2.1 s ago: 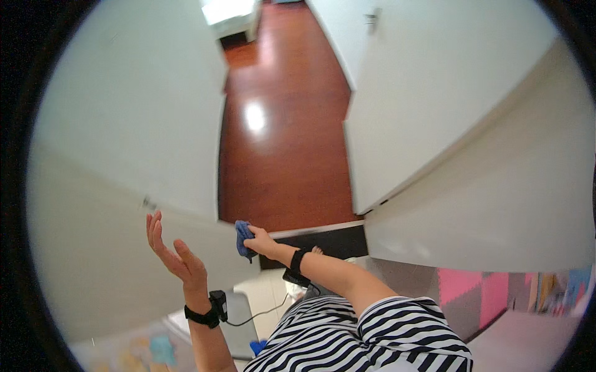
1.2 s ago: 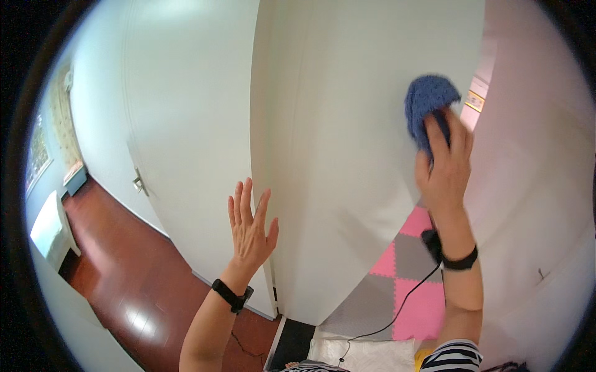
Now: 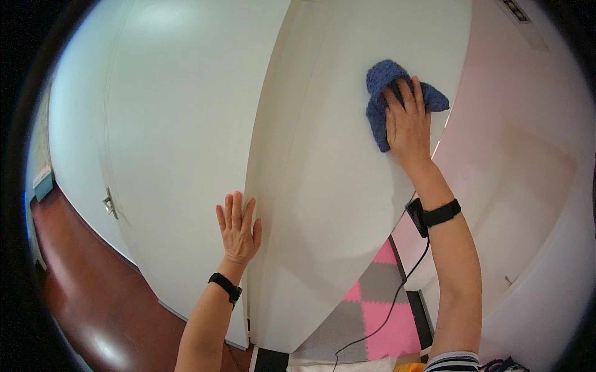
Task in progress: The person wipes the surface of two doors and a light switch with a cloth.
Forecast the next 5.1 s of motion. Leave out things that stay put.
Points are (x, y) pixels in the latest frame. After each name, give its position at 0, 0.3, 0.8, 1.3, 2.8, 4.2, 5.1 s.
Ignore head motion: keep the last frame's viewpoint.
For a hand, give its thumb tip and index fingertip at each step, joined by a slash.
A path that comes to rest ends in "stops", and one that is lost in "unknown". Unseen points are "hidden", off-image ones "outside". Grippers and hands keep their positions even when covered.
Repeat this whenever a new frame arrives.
blue cloth: (396, 96) (380, 90) (278, 243) (322, 62) (316, 61) (231, 271) (300, 221)
right hand: (386, 110)/(384, 90) (355, 113)/(362, 86) (290, 255)/(275, 249) (318, 83)/(309, 64) (302, 66)/(323, 46) (221, 280)/(225, 268) (297, 241)/(302, 223)

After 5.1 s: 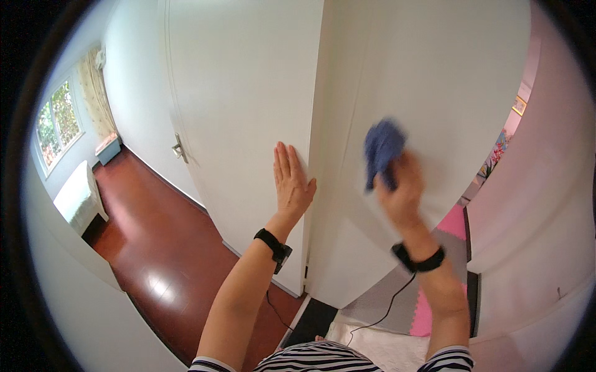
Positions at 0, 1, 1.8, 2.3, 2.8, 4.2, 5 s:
blue cloth: (384, 151) (370, 244) (432, 214) (382, 261) (384, 266) (370, 281) (443, 219)
left hand: (310, 177)/(289, 145) (309, 181)/(286, 146) (409, 192)/(405, 192) (408, 216)/(417, 187) (411, 215)/(421, 187) (397, 246)/(403, 220) (353, 256)/(351, 232)
right hand: (380, 174)/(386, 153) (374, 253)/(365, 244) (421, 216)/(446, 205) (371, 268)/(387, 255) (370, 268)/(388, 254) (378, 279)/(372, 273) (455, 208)/(442, 200)

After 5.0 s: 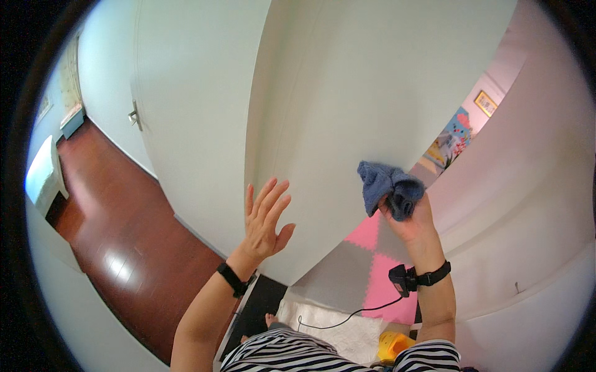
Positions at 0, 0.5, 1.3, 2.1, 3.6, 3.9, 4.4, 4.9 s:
blue cloth: (390, 190) (447, 58) (376, 104) (296, 214) hidden hidden (263, 255) (266, 241)
left hand: (292, 220)/(289, 193) (290, 215)/(287, 192) (256, 209)/(240, 185) (220, 225)/(202, 205) (195, 242)/(177, 231) (185, 265)/(168, 256) (194, 283)/(178, 277) (190, 284)/(175, 276)
right hand: (403, 180)/(390, 171) (470, 53)/(468, 31) (369, 119)/(371, 95) (305, 223)/(295, 217) (264, 236)/(261, 232) (265, 249)/(262, 243) (264, 258)/(262, 254) (272, 245)/(268, 243)

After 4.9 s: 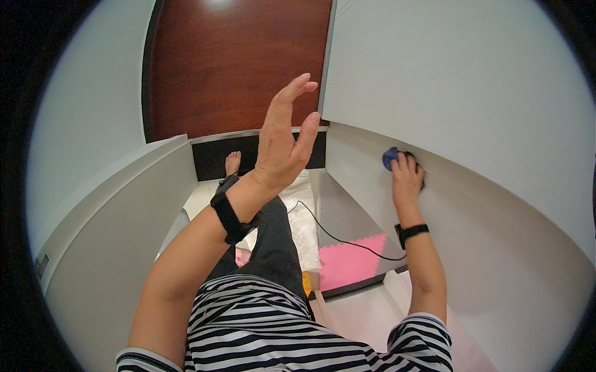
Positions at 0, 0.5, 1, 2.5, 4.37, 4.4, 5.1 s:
blue cloth: (397, 160) (458, 216) (369, 154) (357, 189) (359, 195) (360, 196) (412, 213)
left hand: (312, 116)/(307, 77) (304, 120)/(300, 77) (301, 126)/(292, 98) (318, 136)/(312, 112) (311, 137)/(303, 113) (315, 141)/(308, 116) (424, 209)/(444, 176)
right hand: (395, 170)/(395, 163) (448, 223)/(454, 209) (365, 163)/(366, 153) (354, 195)/(355, 187) (356, 202)/(355, 198) (358, 203)/(356, 198) (406, 220)/(407, 213)

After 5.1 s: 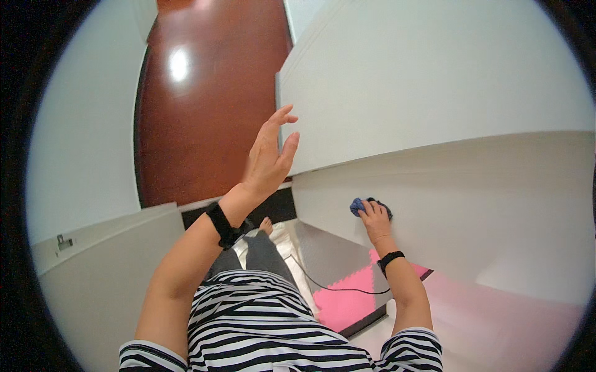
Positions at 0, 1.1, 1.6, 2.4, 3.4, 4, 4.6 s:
blue cloth: (366, 207) (465, 39) (376, 97) hidden (508, 3) (384, 37) hidden
left hand: (293, 135)/(290, 106) (345, 93)/(350, 61) (292, 66)/(297, 34) (320, 52)/(326, 17) (292, 34)/(300, 3) outside outside
right hand: (364, 216)/(362, 209) (460, 55)/(459, 37) (374, 106)/(375, 99) unknown

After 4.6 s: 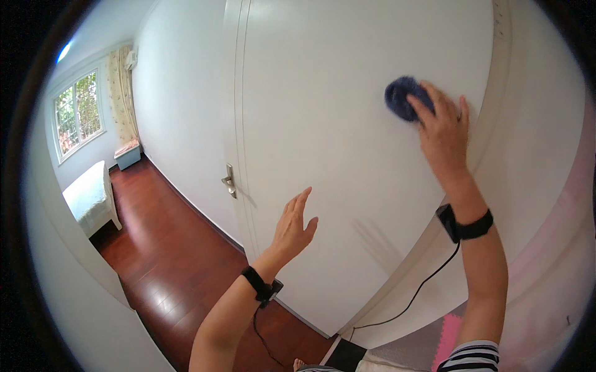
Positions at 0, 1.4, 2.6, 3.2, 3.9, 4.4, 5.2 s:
blue cloth: (408, 99) (383, 75) (338, 163) (331, 77) (302, 167) (328, 39) (286, 192)
left hand: (315, 219)/(310, 189) (294, 187)/(296, 146) (290, 173)/(301, 144) (286, 174)/(300, 148) (261, 171)/(253, 137) (256, 153)/(245, 115) (253, 152)/(253, 115)
right hand: (422, 117)/(413, 100) (396, 93)/(389, 76) (348, 174)/(340, 164) (339, 93)/(328, 76) (307, 176)/(301, 170) (336, 53)/(326, 37) (286, 200)/(280, 192)

